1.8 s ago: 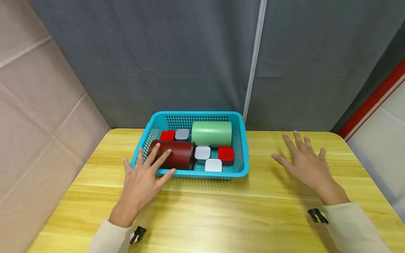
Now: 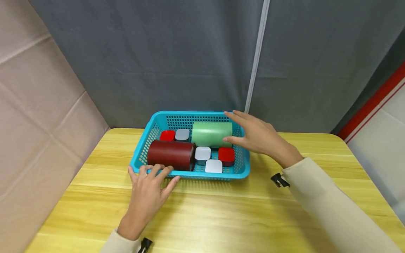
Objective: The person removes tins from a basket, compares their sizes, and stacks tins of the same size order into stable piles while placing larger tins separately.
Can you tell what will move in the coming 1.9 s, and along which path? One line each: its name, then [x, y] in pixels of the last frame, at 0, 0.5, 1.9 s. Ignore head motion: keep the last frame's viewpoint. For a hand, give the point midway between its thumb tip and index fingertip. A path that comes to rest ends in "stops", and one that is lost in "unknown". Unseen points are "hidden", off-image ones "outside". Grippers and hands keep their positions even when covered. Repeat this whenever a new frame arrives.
right hand: [225, 127] [207, 125] [195, 136]

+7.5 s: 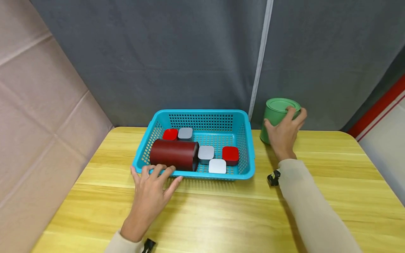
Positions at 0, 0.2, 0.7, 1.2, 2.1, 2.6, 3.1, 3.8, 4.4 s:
right hand: [278, 113] [278, 113] [279, 116] [280, 117] [278, 119] [271, 118] [252, 119] [214, 126] [187, 135]

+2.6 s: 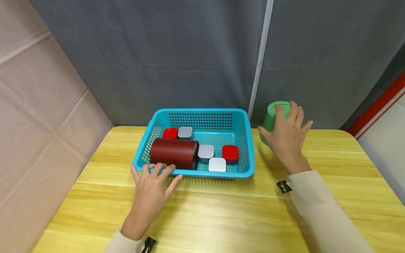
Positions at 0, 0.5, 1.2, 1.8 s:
right hand: [270, 117] [252, 118] [214, 125] [187, 134]

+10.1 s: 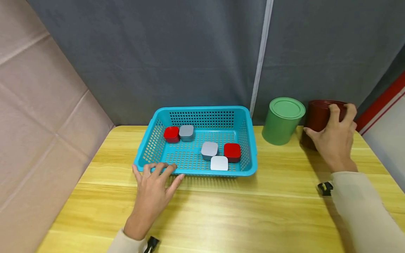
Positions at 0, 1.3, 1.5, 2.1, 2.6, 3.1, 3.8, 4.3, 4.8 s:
right hand: [322, 116] [324, 118] [324, 118] [322, 118] [295, 119] [271, 122] [235, 125] [223, 130] [219, 135]

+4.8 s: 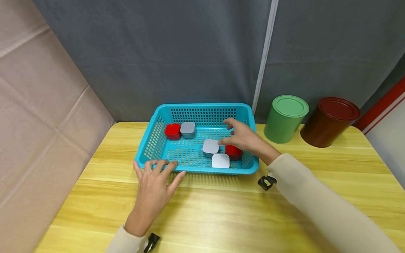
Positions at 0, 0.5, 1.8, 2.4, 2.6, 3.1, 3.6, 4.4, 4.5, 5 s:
small red square tin: [234, 151] [234, 151] [227, 150] [227, 150] [227, 150] [228, 144] [231, 138] [259, 137] [265, 138] [287, 145]
right hand: [220, 132] [221, 133] [225, 145] [224, 146] [223, 145] [225, 142] [228, 138] [257, 136] [263, 136] [286, 143]

